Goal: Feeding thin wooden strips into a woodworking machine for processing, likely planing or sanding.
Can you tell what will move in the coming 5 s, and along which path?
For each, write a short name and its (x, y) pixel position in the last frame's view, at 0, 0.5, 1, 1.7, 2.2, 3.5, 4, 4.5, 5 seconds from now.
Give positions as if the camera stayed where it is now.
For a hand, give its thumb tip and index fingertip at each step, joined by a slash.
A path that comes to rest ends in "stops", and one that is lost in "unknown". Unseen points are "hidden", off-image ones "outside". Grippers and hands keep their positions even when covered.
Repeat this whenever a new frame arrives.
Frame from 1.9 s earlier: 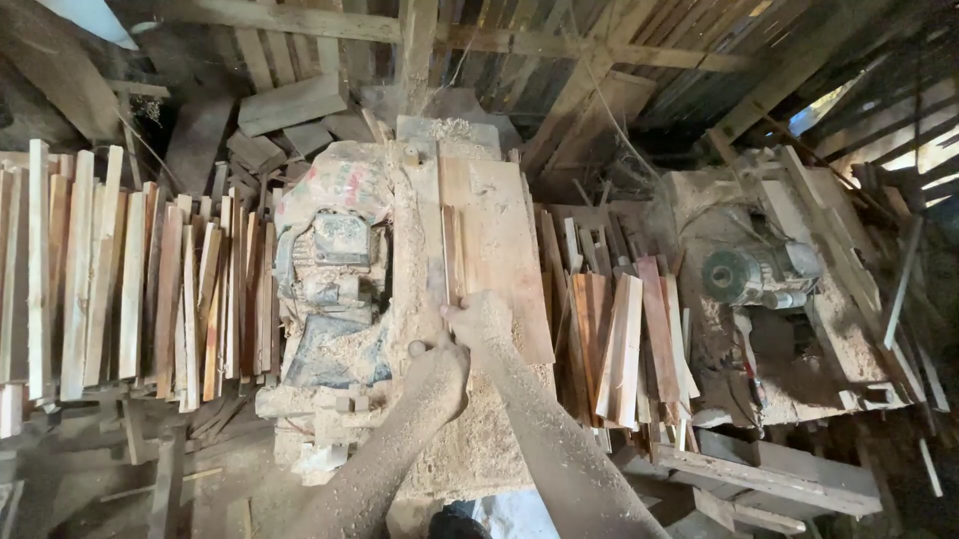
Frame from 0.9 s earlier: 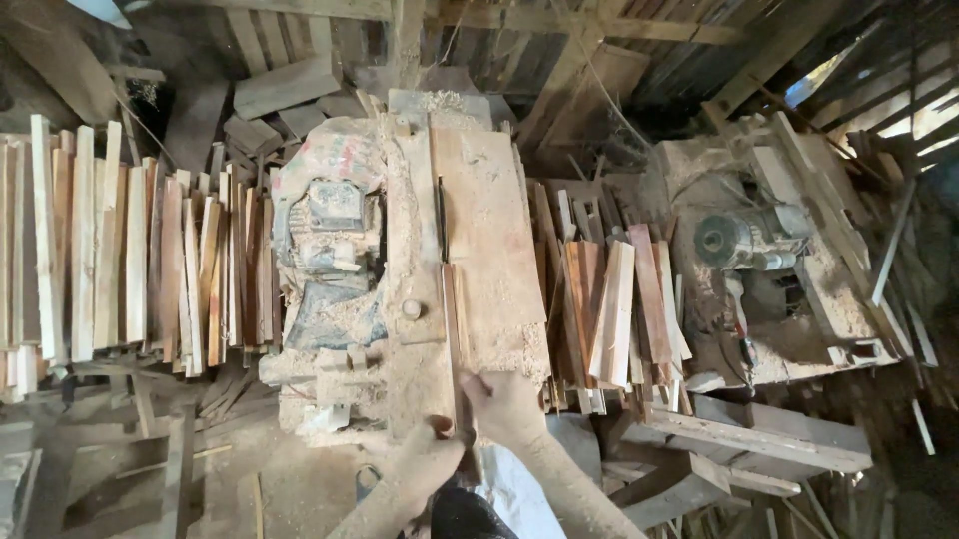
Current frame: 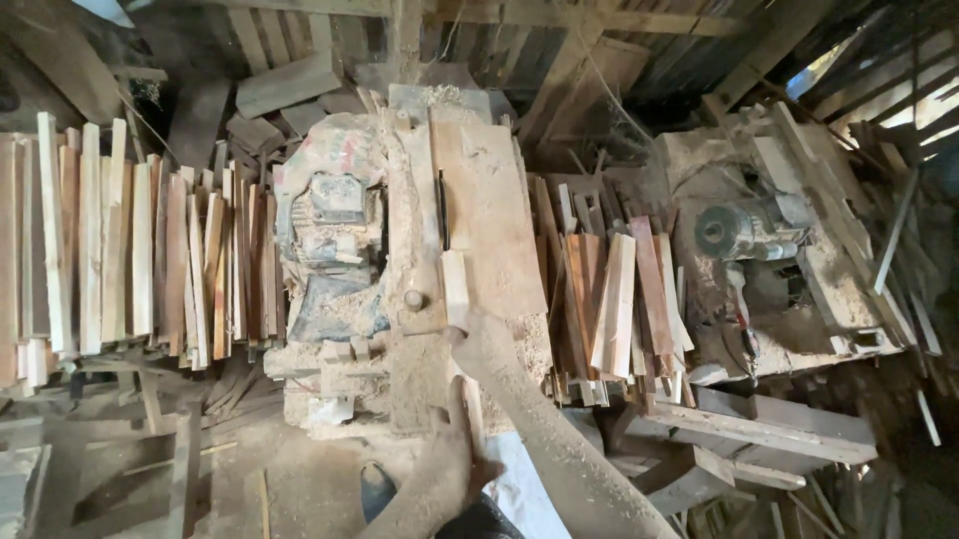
pale wooden strip with brown side: (462, 341) (459, 316) (455, 285) (451, 250) (449, 226) (540, 305) (547, 310) (553, 306) (529, 302)
left hand: (498, 459)/(452, 376) (451, 438)/(458, 356) (455, 406)/(457, 321) (456, 356)/(456, 296) (453, 328)/(451, 272) (541, 371)/(542, 354) (562, 370)/(564, 347) (568, 374)/(572, 346) (541, 374)/(542, 342)
right hand: (452, 320)/(462, 309) (452, 295)/(456, 315) (447, 268)/(454, 279) (453, 282)/(456, 299) (440, 265)/(449, 274) (567, 301)/(574, 328) (564, 305)/(550, 307) (571, 300)/(561, 296) (566, 281)/(569, 313)

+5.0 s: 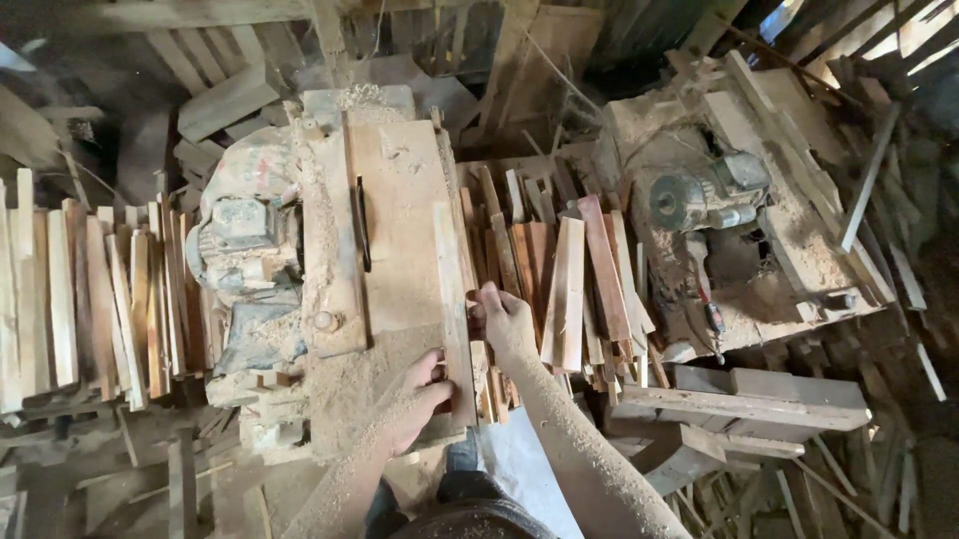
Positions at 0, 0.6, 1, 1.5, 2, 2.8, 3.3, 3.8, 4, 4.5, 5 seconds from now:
pale wooden strip with brown side: (453, 307) (445, 307) (446, 298) (435, 284) (433, 297) (435, 309) (469, 325) (445, 327) (439, 317) (509, 321) (482, 311)
narrow wooden strip: (556, 290) (556, 290) (556, 290) (556, 290) (547, 287) (452, 310) (480, 314) (458, 317) (449, 306) (519, 312) (491, 300)
pale wide wooden slat: (565, 296) (565, 296) (565, 296) (565, 296) (565, 296) (565, 296) (567, 285) (486, 281) (453, 287) (436, 284) (436, 284)
pale slat with reddish-brown back: (574, 296) (574, 296) (574, 296) (574, 296) (574, 296) (574, 296) (574, 296) (574, 296) (574, 296) (565, 285) (513, 279)
left hand: (457, 385)/(464, 348) (434, 391)/(445, 357) (449, 367)/(449, 338) (490, 347)/(481, 323) (536, 326)/(521, 313) (466, 355)/(439, 342) (481, 359)/(459, 345) (468, 358)/(421, 350) (458, 362)/(447, 369) (519, 364)/(494, 365) (497, 357)/(482, 345)
right hand: (480, 282)/(486, 316) (453, 304)/(458, 306) (449, 292)/(460, 307) (559, 316)/(591, 304) (535, 331)/(536, 332) (512, 317)/(513, 321) (539, 322)/(580, 318) (486, 330)/(485, 331) (461, 326)/(472, 321) (541, 328)/(565, 331) (505, 339)/(525, 357)

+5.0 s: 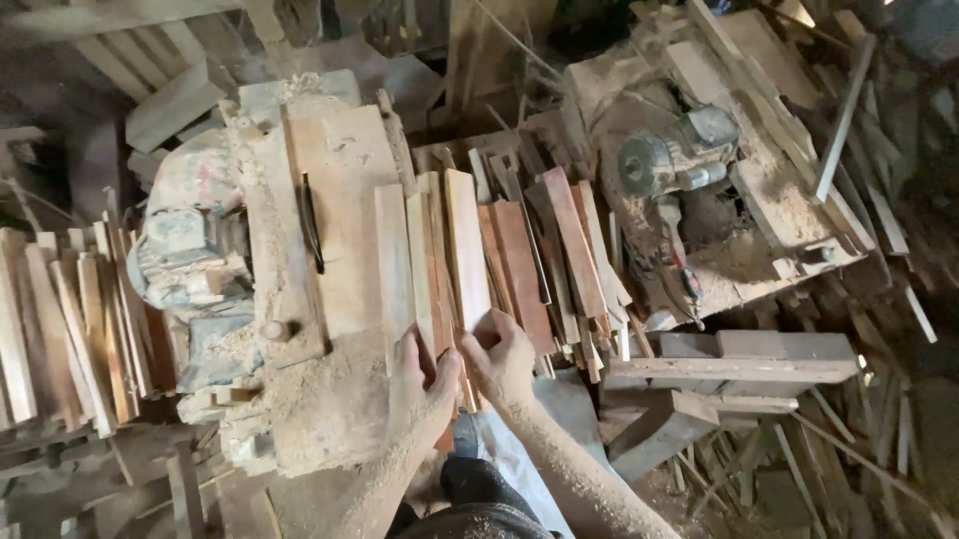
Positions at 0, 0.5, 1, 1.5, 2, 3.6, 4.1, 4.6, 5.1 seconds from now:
pale wooden strip with brown side: (423, 307) (346, 351) (21, 394) outside outside outside stops
narrow wooden strip: (441, 292) (357, 332) (70, 370) outside outside hidden hidden hidden hidden
pale wide wooden slat: (394, 277) (394, 277) (394, 277) (394, 277) (394, 277) (368, 353) (396, 318) (461, 294) (394, 345)
pale slat with reddish-brown back: (469, 266) (396, 278) (402, 275) (402, 275) (402, 275) (448, 236) (438, 239) (527, 245) (526, 253)
left hand: (450, 351)/(437, 340) (366, 408)/(366, 372) (47, 469)/(26, 437) outside outside (355, 393)/(376, 411) (404, 394)/(411, 383) (473, 375)/(446, 367) (421, 440)/(395, 410)
right hand: (461, 331)/(484, 348) (375, 341)/(387, 345) (60, 437)/(79, 437) outside outside (451, 257)/(450, 265) (429, 282)/(449, 270) (480, 256)/(496, 259) (397, 320)/(399, 332)

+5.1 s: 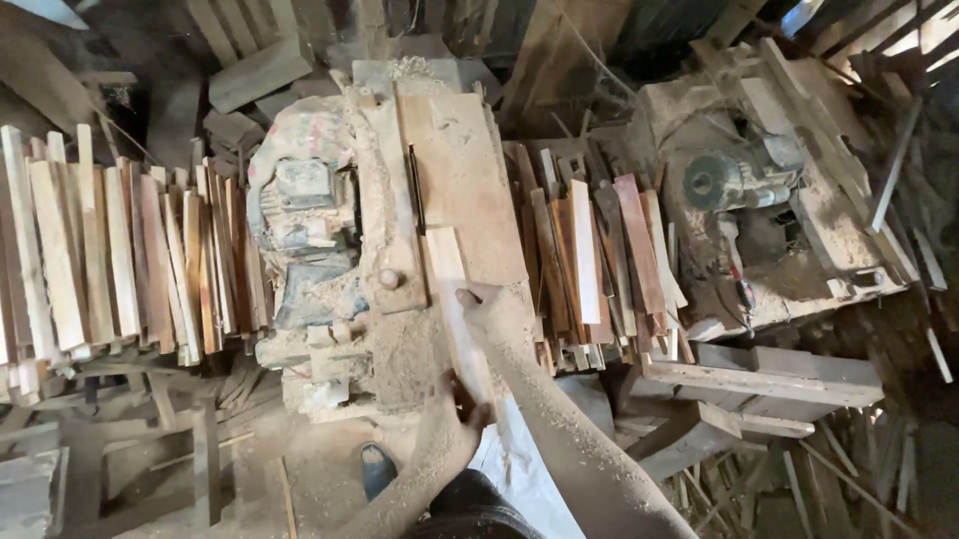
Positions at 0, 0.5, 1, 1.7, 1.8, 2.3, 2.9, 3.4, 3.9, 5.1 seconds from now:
pale wide wooden slat: (457, 317) (440, 304) (433, 267) (426, 215) (424, 217) (443, 352) (439, 319) (435, 287) (422, 227) (466, 305)
left hand: (487, 404)/(460, 375) (437, 422)/(442, 355) (444, 380)/(437, 320) (432, 308)/(429, 272) (434, 321)/(428, 280) (443, 391)/(434, 412) (461, 408)/(427, 353) (436, 405)/(439, 333) (428, 327)/(432, 283) (454, 381)/(469, 374)
right hand: (468, 292)/(468, 304) (443, 274)/(447, 294) (449, 292)/(458, 302) (441, 245)/(442, 244) (443, 251)/(442, 251) (483, 356)/(449, 333) (448, 294)/(470, 314) (440, 271)/(440, 286) (440, 265)/(445, 265) (485, 313)/(499, 327)

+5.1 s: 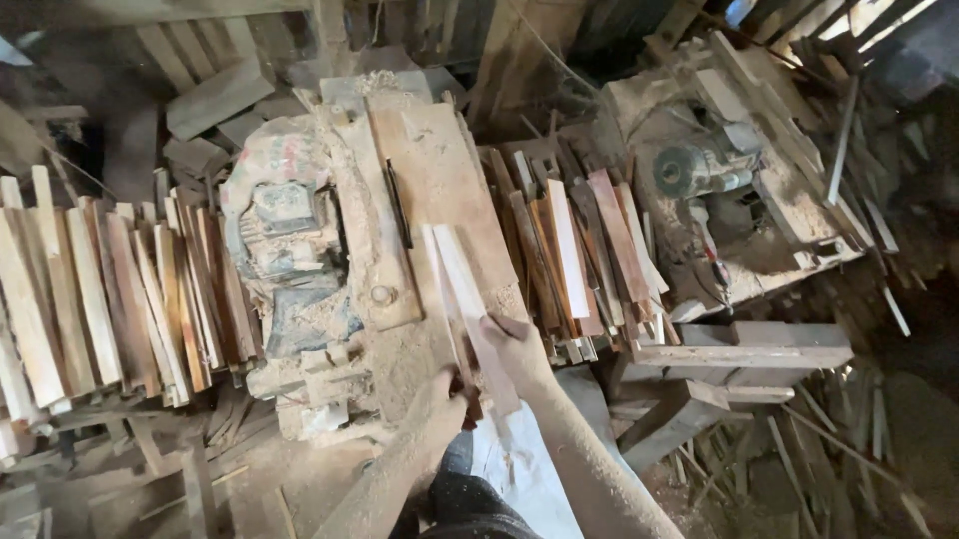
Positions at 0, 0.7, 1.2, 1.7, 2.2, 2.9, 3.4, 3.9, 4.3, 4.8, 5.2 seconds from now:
pale wide wooden slat: (469, 317) (480, 296) (479, 311) (234, 336) (9, 297) (2, 321) stops
pale slat with reddish-brown back: (568, 249) (568, 249) (568, 249) (568, 249) (568, 249) (568, 249) (564, 239) (568, 241) (506, 263) (452, 324) (441, 323)
left hand: (461, 393)/(474, 384) (511, 356)/(492, 351) (491, 389)/(484, 358) (242, 407)/(266, 404) (9, 371)/outside (305, 336)/(302, 292) (546, 310)/(539, 276) (551, 303)/(537, 288) (520, 323)/(515, 342) (460, 389)/(454, 380) (450, 435)/(436, 363)
right hand: (484, 322)/(499, 334) (488, 319)/(486, 325) (472, 341)/(474, 350) (252, 367)/(249, 364) (42, 337)/(65, 322) (303, 301)/(310, 294) (550, 276)/(553, 268) (560, 276)/(556, 272) (518, 343)/(512, 315) (451, 296)/(461, 309) (438, 295)/(464, 300)

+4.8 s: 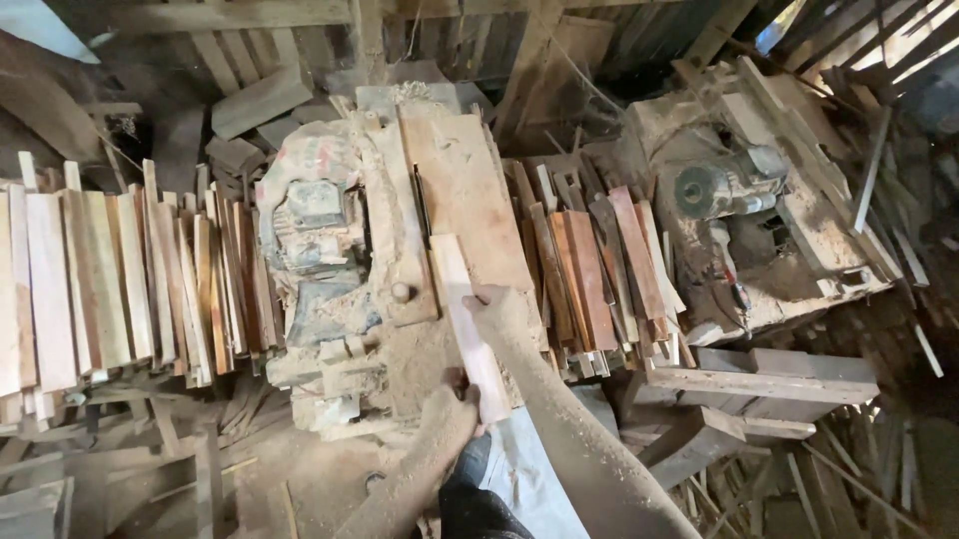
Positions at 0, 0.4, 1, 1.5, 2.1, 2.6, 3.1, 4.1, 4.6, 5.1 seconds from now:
pale slat with reddish-brown back: (468, 325) (457, 323) (446, 278) (436, 230) (462, 349) (463, 310) (455, 322) (440, 239) (454, 310) (474, 320)
left hand: (471, 388)/(466, 380) (458, 434)/(449, 362) (444, 379)/(449, 329) (442, 315)/(441, 278) (468, 410)/(465, 419) (464, 382)/(462, 371) (472, 435)/(448, 393) (443, 320)/(439, 285) (466, 376)/(448, 360) (481, 378)/(475, 357)
right hand: (469, 297)/(478, 310) (456, 296)/(481, 302) (443, 271)/(449, 263) (441, 264)/(446, 259) (493, 360)/(474, 325) (468, 286)/(471, 301) (452, 294)/(475, 311) (442, 265)/(453, 259) (460, 333)/(473, 338) (485, 328)/(477, 319)

